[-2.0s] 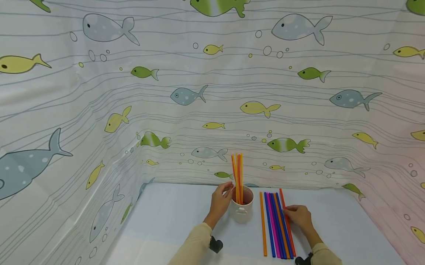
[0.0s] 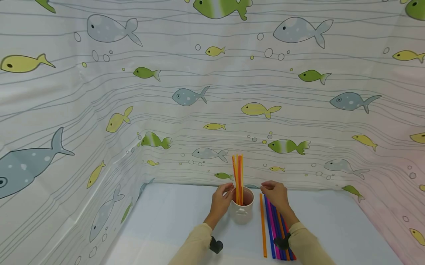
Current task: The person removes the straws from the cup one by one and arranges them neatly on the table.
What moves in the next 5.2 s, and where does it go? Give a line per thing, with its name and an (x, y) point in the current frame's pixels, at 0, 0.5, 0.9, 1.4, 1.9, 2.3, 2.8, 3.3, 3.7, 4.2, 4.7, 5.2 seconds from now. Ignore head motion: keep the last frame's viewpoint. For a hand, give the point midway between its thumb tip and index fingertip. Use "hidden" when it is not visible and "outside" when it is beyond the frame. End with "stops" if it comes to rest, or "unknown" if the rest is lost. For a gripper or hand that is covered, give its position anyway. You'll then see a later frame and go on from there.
orange straw: hidden hidden hidden hidden hidden hidden hidden hidden hidden (239, 180) (240, 179) (252, 167)
right hand: (259, 187) (243, 183) (239, 184) (236, 185) (235, 185) (235, 184) (234, 184) (233, 185) (233, 185) (235, 184) (237, 182) (248, 167)

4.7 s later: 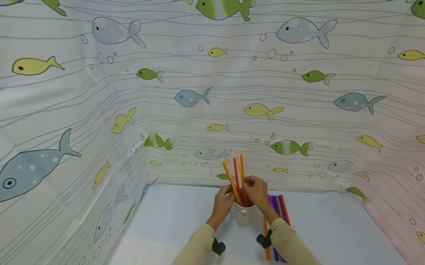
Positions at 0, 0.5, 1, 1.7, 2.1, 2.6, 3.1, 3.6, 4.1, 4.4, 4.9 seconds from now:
orange straw: (243, 180) (262, 171) (294, 170) (326, 202) (326, 222) (318, 232) (317, 233) (313, 232) (310, 233) (306, 225) (306, 225)
right hand: (240, 182) (251, 167) (271, 158) (290, 180) (292, 199) (292, 213) (291, 218) (290, 220) (289, 220) (289, 214) (275, 194)

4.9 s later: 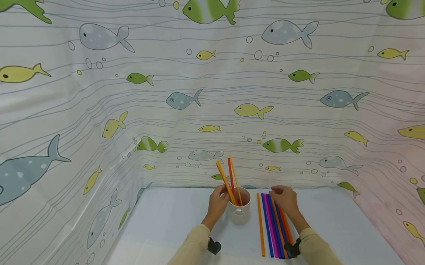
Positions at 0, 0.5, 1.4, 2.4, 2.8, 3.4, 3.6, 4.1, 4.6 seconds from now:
red straw: (232, 180) (232, 180) (231, 181) (230, 182) (231, 182) (235, 175) (238, 171) (252, 158) (271, 162)
right hand: (268, 192) (242, 183) (229, 188) (228, 188) (228, 188) (231, 177) (234, 172) (249, 157) (268, 161)

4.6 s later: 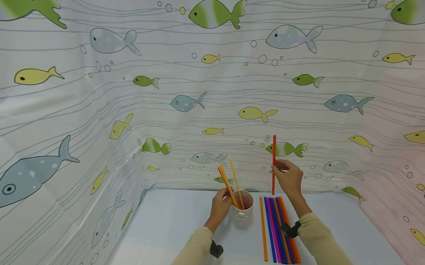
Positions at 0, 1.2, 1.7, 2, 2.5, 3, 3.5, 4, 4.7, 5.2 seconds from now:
red straw: (274, 165) (292, 204) (295, 215) (295, 220) (294, 224) stops
right hand: (271, 164) (289, 199) (290, 211) (289, 215) (289, 219) (288, 217) (257, 202) (234, 192) (233, 197) (232, 194)

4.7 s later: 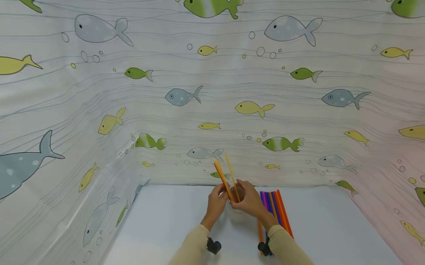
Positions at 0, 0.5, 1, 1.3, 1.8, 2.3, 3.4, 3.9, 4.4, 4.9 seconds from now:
yellow straw: (224, 183) (224, 183) (224, 183) (224, 183) (225, 183) (224, 183) (212, 171) (204, 172) (206, 190) (213, 202)
left hand: (226, 188) (224, 189) (220, 190) (223, 189) (223, 187) (222, 188) (207, 171) (200, 172) (201, 187) (208, 196)

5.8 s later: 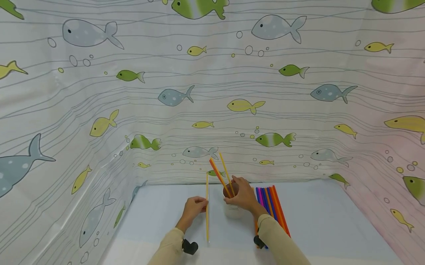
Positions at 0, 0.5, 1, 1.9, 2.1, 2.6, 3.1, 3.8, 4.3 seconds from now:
yellow straw: (207, 208) (207, 212) (206, 215) (206, 220) stops
left hand: (203, 203) (203, 208) (202, 211) (203, 216) (203, 216) (200, 214) (201, 212) stops

